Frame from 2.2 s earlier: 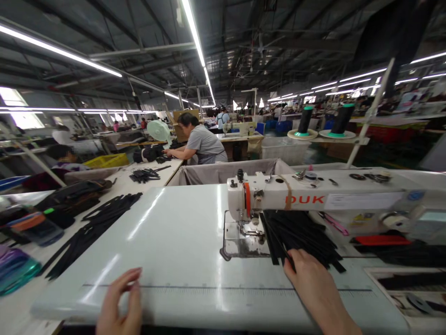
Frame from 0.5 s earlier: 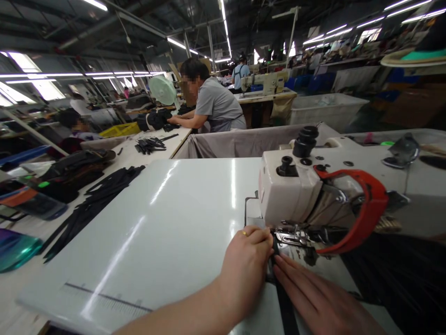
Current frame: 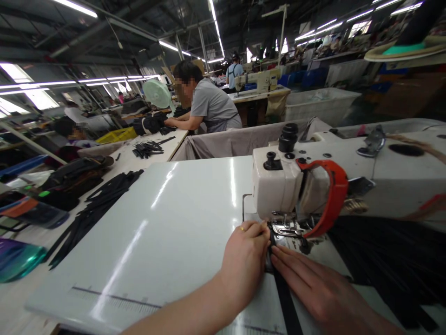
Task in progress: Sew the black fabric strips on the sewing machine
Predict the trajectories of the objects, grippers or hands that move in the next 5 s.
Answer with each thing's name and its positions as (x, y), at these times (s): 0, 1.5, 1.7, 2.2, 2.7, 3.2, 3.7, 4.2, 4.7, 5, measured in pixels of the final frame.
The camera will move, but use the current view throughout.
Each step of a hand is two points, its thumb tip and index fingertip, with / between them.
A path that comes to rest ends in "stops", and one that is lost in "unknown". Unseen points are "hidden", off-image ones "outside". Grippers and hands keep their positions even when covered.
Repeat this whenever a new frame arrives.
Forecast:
black fabric strip: (282, 287) (277, 266) (274, 253) (270, 233) (271, 231) (271, 232) (266, 230) (266, 268) (278, 273) (279, 270)
left hand: (273, 239)/(275, 242) (270, 244)/(271, 249) (268, 236)/(269, 245) (270, 238)/(271, 247) (271, 236)/(271, 245) (271, 233)/(269, 244) (259, 217)/(264, 219) (267, 248)/(272, 247) (272, 259)/(276, 245) (270, 255)/(276, 247)
right hand: (305, 278)/(272, 260) (303, 293)/(287, 302) (302, 279)/(281, 281) (295, 252)/(275, 243) (294, 251)/(275, 239) (299, 254)/(280, 241) (324, 241)/(307, 232) (284, 280)/(272, 260) (287, 281)/(276, 258) (289, 278)/(277, 258)

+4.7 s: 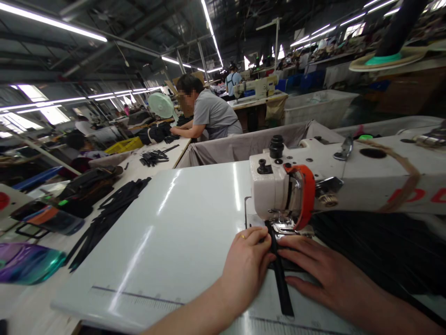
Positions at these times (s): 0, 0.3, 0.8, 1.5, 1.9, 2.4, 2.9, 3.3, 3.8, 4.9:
black fabric strip: (279, 268) (280, 265) (278, 253) (274, 233) (272, 227) (272, 228) (273, 228) (253, 223) (225, 216) (225, 216)
black fabric strip: hidden hidden hidden hidden hidden hidden hidden (314, 226) (290, 293) (278, 265)
left hand: (273, 256)/(277, 243) (272, 252)/(277, 245) (270, 240)/(274, 241) (272, 242)/(276, 242) (270, 242)/(277, 237) (270, 242)/(275, 232) (270, 245)/(277, 233) (261, 219)/(269, 220) (263, 241)/(264, 227) (269, 235)/(274, 240)
right hand: (288, 275)/(277, 254) (289, 272)/(277, 254) (294, 283)/(284, 280) (288, 253)/(276, 243) (286, 251)/(275, 236) (287, 251)/(277, 239) (294, 251)/(281, 243) (325, 234)/(320, 231) (301, 279)/(276, 269) (297, 261)/(272, 247)

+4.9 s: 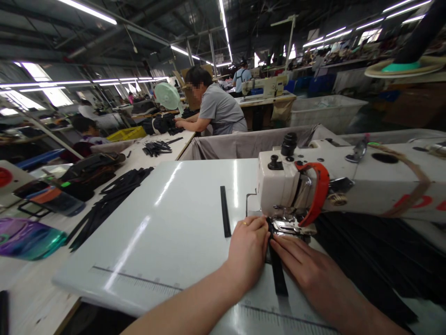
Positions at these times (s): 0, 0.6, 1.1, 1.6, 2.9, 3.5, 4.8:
black fabric strip: (276, 261) (276, 256) (273, 240) (270, 226) (251, 205) (274, 284) (280, 274)
left hand: (269, 231)/(274, 237) (270, 231)/(274, 239) (268, 230)/(273, 240) (270, 232)/(275, 239) (255, 210)/(260, 214) (269, 241)/(268, 237) (273, 235)/(275, 239)
right hand: (296, 258)/(272, 243) (293, 252)/(272, 242) (294, 266)/(280, 268) (291, 245)/(276, 237) (295, 252)/(278, 240) (291, 269)/(268, 258) (300, 259)/(273, 243)

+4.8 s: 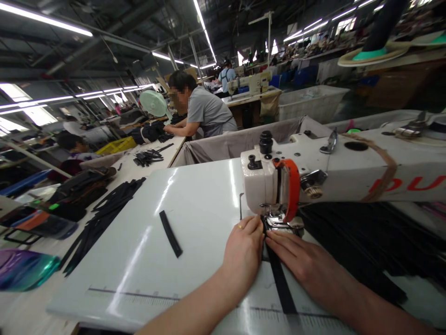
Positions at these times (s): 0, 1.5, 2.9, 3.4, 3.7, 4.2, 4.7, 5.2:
black fabric strip: (277, 270) (265, 224) (206, 222) stops
black fabric strip: hidden hidden (299, 286) (274, 280) (275, 279) (277, 278) (274, 263) (267, 240)
left hand: (266, 232)/(270, 236) (264, 229)/(269, 234) (289, 247)/(284, 243) (261, 237)/(263, 231) (264, 234)/(268, 233) (266, 232)/(269, 234) (262, 228)/(266, 232) (261, 229)/(267, 232)
right hand: (293, 253)/(267, 240) (284, 243)/(268, 232) (320, 297)/(289, 274) (294, 266)/(265, 256) (294, 264)/(267, 251) (289, 260)/(266, 249) (285, 250)/(266, 240) (283, 257)/(270, 257)

